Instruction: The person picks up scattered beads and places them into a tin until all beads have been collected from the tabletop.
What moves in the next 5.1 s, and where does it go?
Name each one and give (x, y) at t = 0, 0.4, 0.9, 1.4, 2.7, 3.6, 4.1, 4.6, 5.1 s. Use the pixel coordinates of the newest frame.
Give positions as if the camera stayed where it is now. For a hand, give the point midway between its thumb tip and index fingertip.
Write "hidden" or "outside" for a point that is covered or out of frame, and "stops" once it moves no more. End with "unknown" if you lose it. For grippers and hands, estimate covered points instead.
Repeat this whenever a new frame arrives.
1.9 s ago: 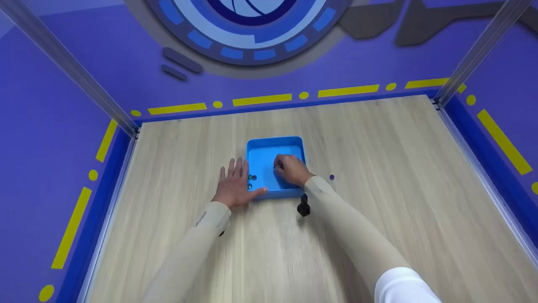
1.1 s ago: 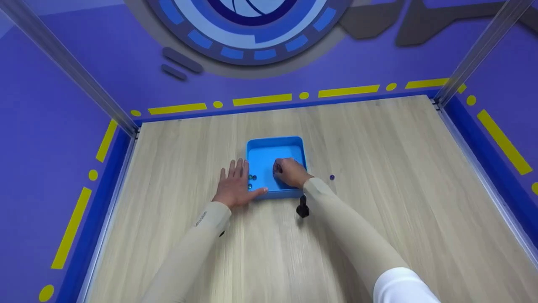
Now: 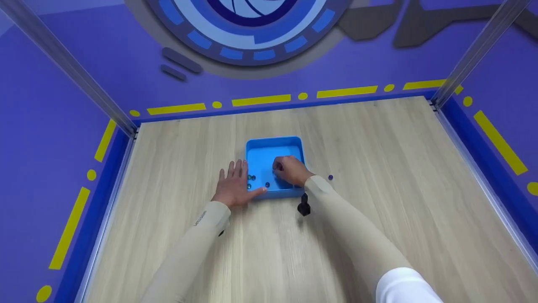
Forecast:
right hand: (277, 174) (281, 169) (287, 165) (294, 163) (312, 164) (322, 168) (326, 171) (331, 176) (333, 181)

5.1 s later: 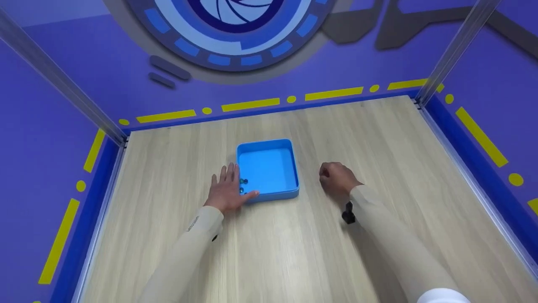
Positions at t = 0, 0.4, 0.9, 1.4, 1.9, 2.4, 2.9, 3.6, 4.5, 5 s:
small dark blue bead: hidden hidden hidden (303, 162) (294, 162) (288, 161) (283, 162) (281, 164) (277, 168) (273, 171)
right hand: (324, 181) (324, 182) (317, 175) (303, 165) (293, 165) (284, 166) (280, 166) (277, 168) (274, 171) (271, 174)

